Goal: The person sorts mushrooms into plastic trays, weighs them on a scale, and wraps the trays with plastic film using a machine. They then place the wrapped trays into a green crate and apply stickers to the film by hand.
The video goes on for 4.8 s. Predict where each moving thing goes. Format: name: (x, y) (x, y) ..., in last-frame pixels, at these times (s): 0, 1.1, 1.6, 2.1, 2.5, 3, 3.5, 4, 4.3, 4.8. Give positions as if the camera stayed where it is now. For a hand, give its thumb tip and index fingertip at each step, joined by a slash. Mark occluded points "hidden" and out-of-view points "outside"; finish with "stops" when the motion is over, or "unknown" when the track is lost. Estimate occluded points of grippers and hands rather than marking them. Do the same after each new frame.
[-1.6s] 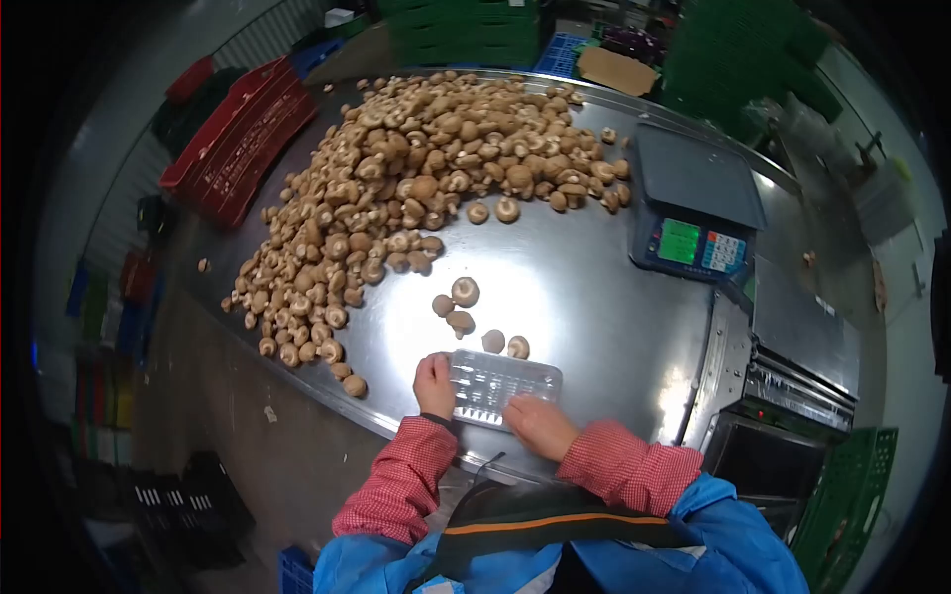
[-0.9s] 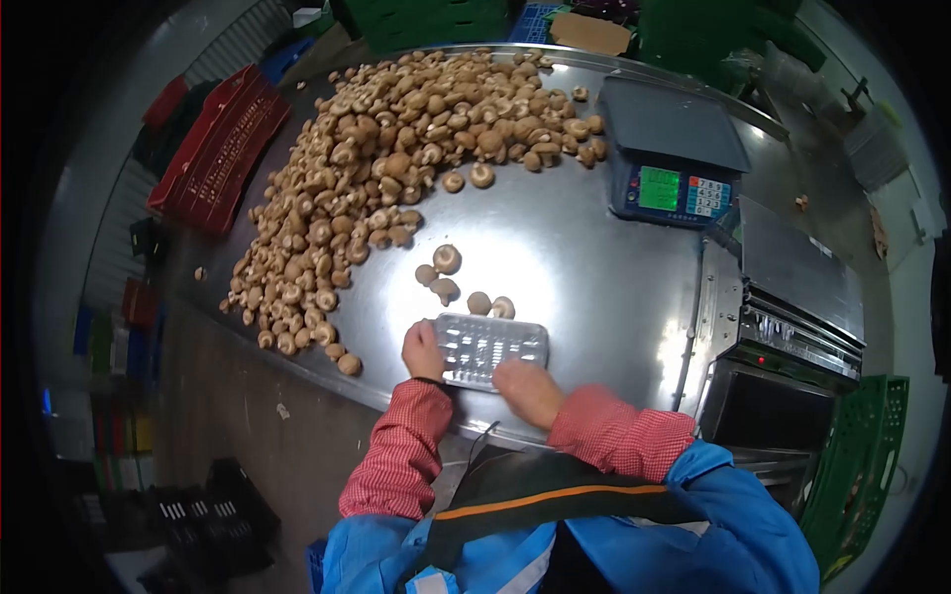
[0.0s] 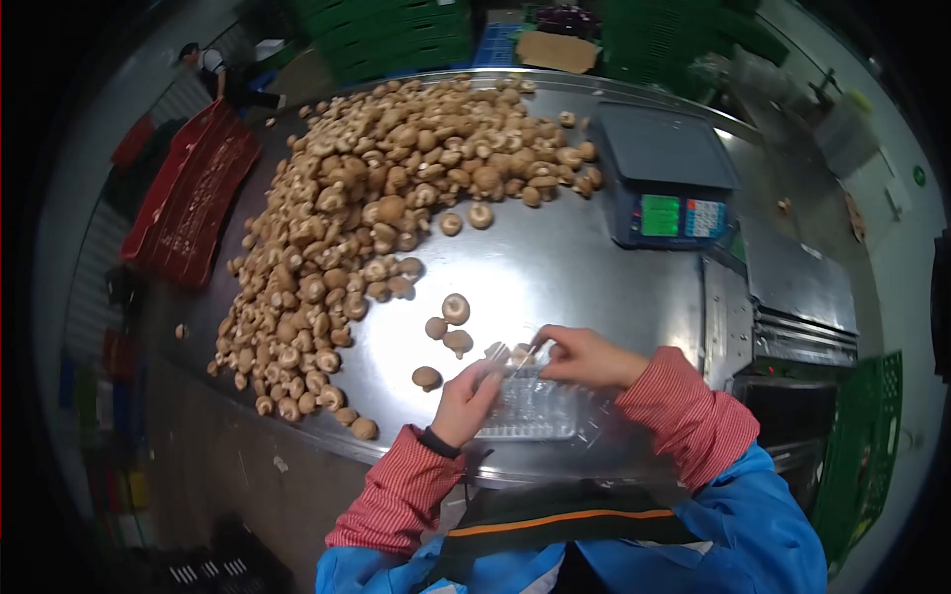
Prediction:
clear plastic mushroom tray: (538, 389) (446, 243) (515, 260) (647, 165) (666, 151) (666, 149) (661, 141) (660, 148) (661, 151) (675, 199)
left hand: (497, 379)/(503, 370) (451, 248)/(408, 230) (484, 234)/(482, 240) (637, 147)/(624, 139) (660, 118)/(641, 116) (596, 142)/(596, 144) (632, 152)/(620, 138) (632, 158)/(617, 152) (625, 152)/(612, 148) (635, 200)/(628, 194)
right hand: (545, 378)/(538, 359) (471, 221)/(464, 226) (546, 237)/(531, 239) (681, 156)/(668, 173) (699, 163)/(693, 177) (706, 162)/(712, 148) (690, 140)/(692, 127) (698, 133)/(698, 129) (697, 146)/(693, 156) (722, 199)/(716, 210)

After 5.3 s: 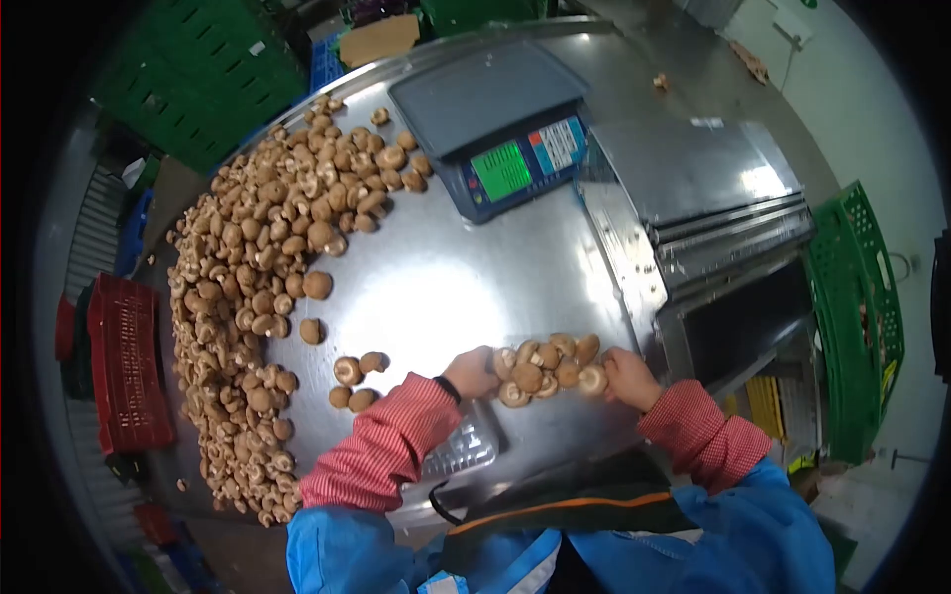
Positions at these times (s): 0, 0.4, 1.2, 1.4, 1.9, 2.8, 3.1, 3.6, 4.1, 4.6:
clear plastic mushroom tray: (547, 368) (567, 387) stops
clear plastic mushroom tray: hidden hidden (434, 449) (435, 448) (433, 449) (423, 448) (411, 165) (481, 85) (491, 81) (491, 81)
left hand: (496, 376)/(493, 366) (508, 374)/(506, 370) (369, 402)/(373, 400) (371, 398)/(375, 397) (370, 402)/(372, 400) (352, 428)/(342, 420) (341, 400)/(337, 393) (510, 224)/(517, 192) (565, 166)/(574, 157) (568, 166)/(576, 150)
right hand: (608, 360)/(602, 366) (588, 460)/(575, 447) (480, 474)/(479, 472) (478, 477)/(480, 476) (479, 478)/(477, 475) (469, 476)/(467, 472) (476, 210)/(475, 209) (531, 85)/(535, 77) (628, 101)/(628, 99) (624, 104)/(623, 102)

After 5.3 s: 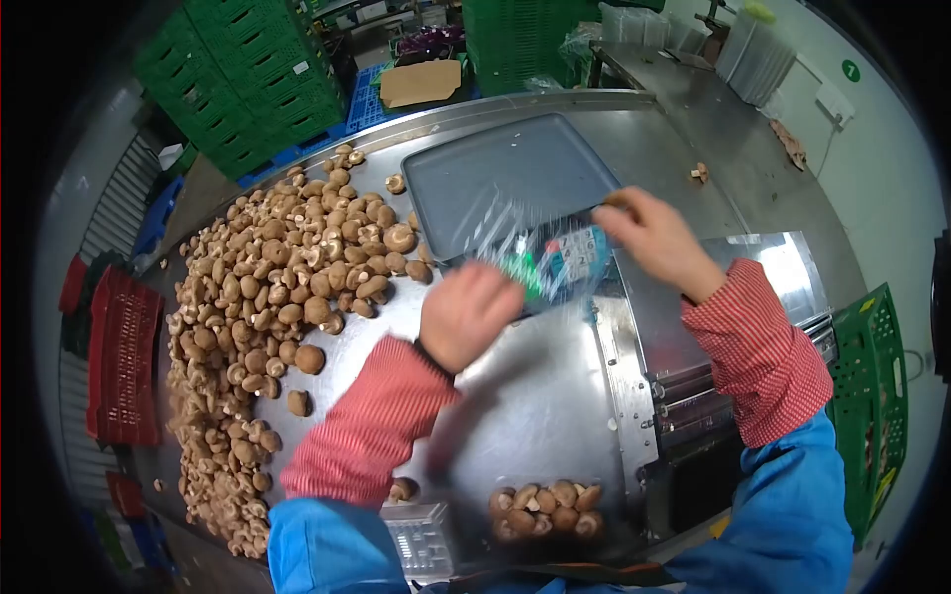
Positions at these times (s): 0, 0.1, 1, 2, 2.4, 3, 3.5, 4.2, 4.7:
clear plastic mushroom tray: (532, 247) (518, 324) (410, 313) (392, 347) (437, 261) (481, 192) (481, 192) (481, 192) (494, 183)
brown mushroom: hidden hidden hidden hidden hidden hidden hidden (446, 191) (549, 169)
left hand: (503, 298)/(515, 288) (475, 383)/(490, 373) (313, 364)/(269, 325) (320, 372)/(311, 355) (403, 239)/(399, 232) (397, 182)/(401, 185) (384, 303)/(381, 274) (405, 259)/(382, 226) (490, 222)/(446, 155)
right hand: (600, 223)/(609, 216) (544, 289)/(554, 283) (408, 292)/(413, 277) (406, 328)/(395, 330) (459, 228)/(456, 245) (496, 220)/(508, 221) (403, 282)/(402, 271) (437, 223)/(450, 190) (537, 179)/(548, 154)

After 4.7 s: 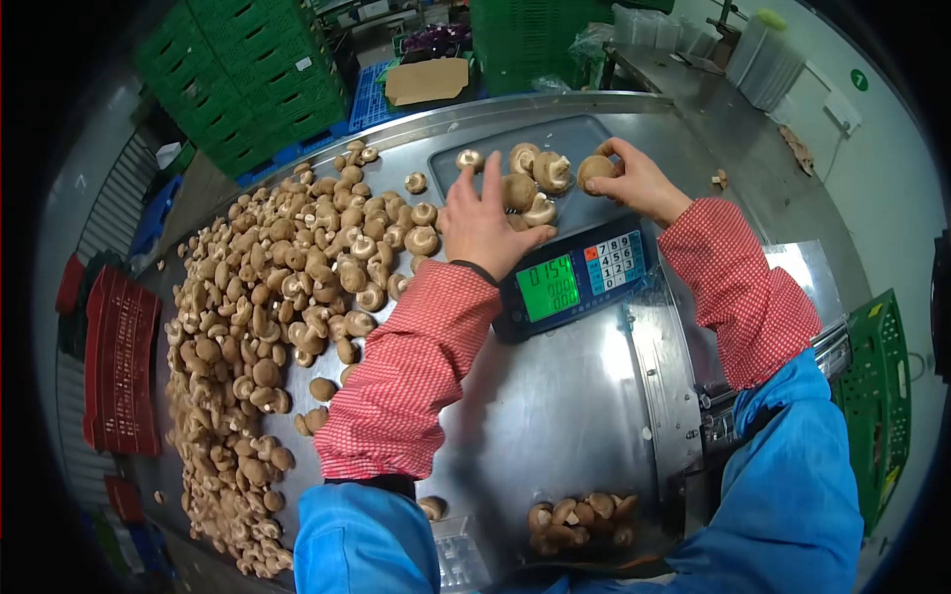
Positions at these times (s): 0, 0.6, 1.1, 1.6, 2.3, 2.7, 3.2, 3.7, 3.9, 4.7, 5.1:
clear plastic mushroom tray: (535, 186) (534, 194) (522, 194) (516, 199) (529, 196) (536, 222) (534, 418) (576, 448) (576, 448) (562, 453) (562, 453)
stack of clear plastic trays: (461, 563) (461, 563) (461, 563) (461, 563) (461, 563) (461, 563) (461, 563) (461, 563) (461, 563) (461, 563) (438, 556)
small white-stemmed mushroom: (470, 160) (470, 160) (470, 160) (496, 136) hidden hidden hidden hidden hidden hidden hidden
brown mushroom: (597, 174) (546, 184) hidden hidden hidden hidden hidden hidden hidden hidden hidden
round brown mushroom: hidden hidden hidden (493, 225) (493, 225) (490, 255) (495, 239) (495, 239) (488, 239) hidden hidden
left hand: (537, 228)/(494, 153) (519, 242)/(516, 172) (521, 218)/(492, 156) (464, 240)/(455, 231) (471, 228)/(458, 233) (467, 265)/(458, 271) (481, 454)/(475, 453) (521, 469)/(510, 462) (521, 467)/(509, 463) (398, 466)/(397, 466) (343, 545)/(343, 544)
right hand: (586, 184)/(595, 158) (552, 200)/(552, 174) (513, 160)/(512, 139) (499, 145)/(496, 123) (574, 175)/(573, 176) (592, 198)/(590, 199) (589, 396)/(587, 402) (550, 260)/(557, 247) (483, 242)/(486, 213) outside/(456, 585) outside

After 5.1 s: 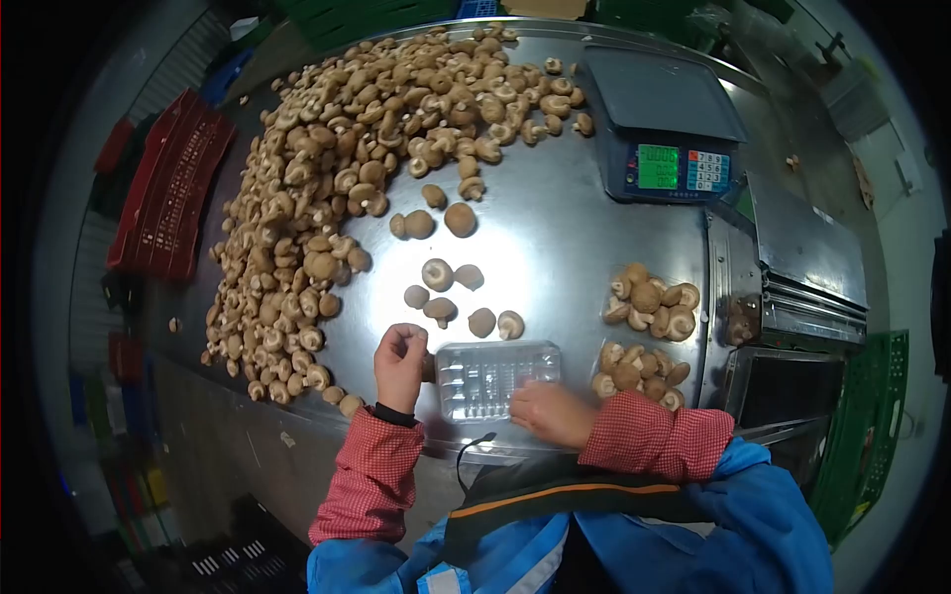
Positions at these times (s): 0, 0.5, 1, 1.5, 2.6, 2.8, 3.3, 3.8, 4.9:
clear plastic mushroom tray: (498, 379) (483, 373) (551, 172) (477, 178) (519, 202) (509, 225) (470, 231) (506, 207) (509, 199)
left hand: (423, 333)/(422, 334) (423, 376)/(430, 380) (434, 375)/(389, 328) (464, 217)/(415, 168) (503, 184)/(484, 167) (483, 205)/(477, 185) (442, 211)/(443, 194) (481, 198)/(474, 181) (468, 209)/(452, 195)
right hand: (519, 421)/(520, 417) (505, 415)/(509, 402) (562, 162)/(566, 155) (496, 154)/(494, 150) (548, 178)/(541, 198) (560, 175)/(584, 150) (502, 218)/(505, 200) (493, 185)/(506, 164) (530, 145)/(522, 143)

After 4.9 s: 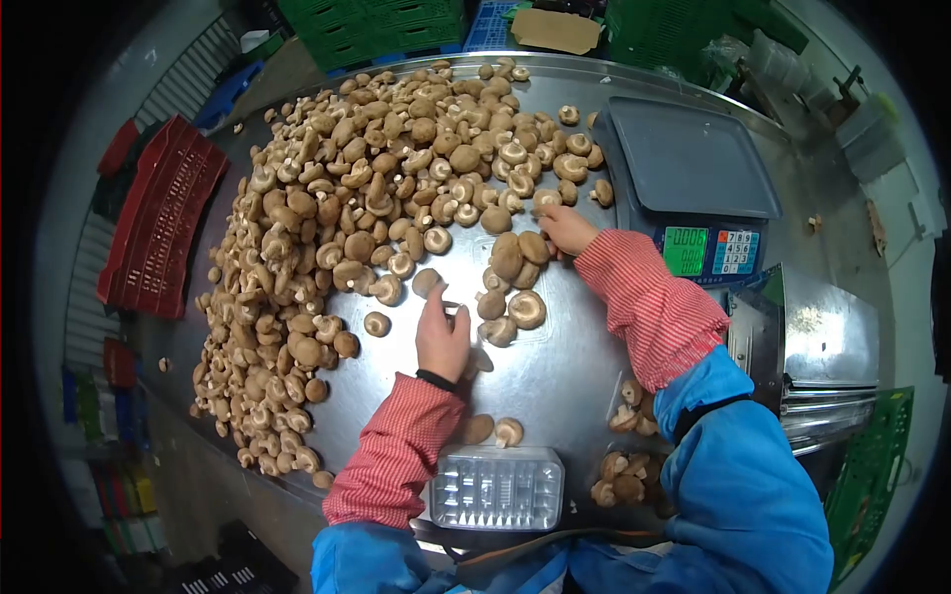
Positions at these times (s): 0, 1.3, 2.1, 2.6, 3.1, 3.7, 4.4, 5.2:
clear plastic mushroom tray: (514, 285) (702, 167) (701, 168) (718, 205) (663, 317) (666, 332) stops
stack of clear plastic trays: (496, 489) (496, 489) (496, 489) (496, 489) (496, 489) (496, 489) (496, 482) (510, 468)
left hand: (466, 310)/(448, 287) (649, 132)/(644, 130) (657, 182)/(642, 177) (664, 218)/(654, 203) (610, 332)/(607, 319) (624, 343)/(608, 330) (481, 367)/(481, 361) (423, 454)/(429, 448)
right hand: (541, 223)/(531, 216) (753, 188)/(746, 188) (744, 169)/(738, 179) (766, 217)/(757, 218) (711, 322)/(709, 329) (695, 301)/(709, 282) (533, 545)/(533, 531) (524, 534)/(526, 533)

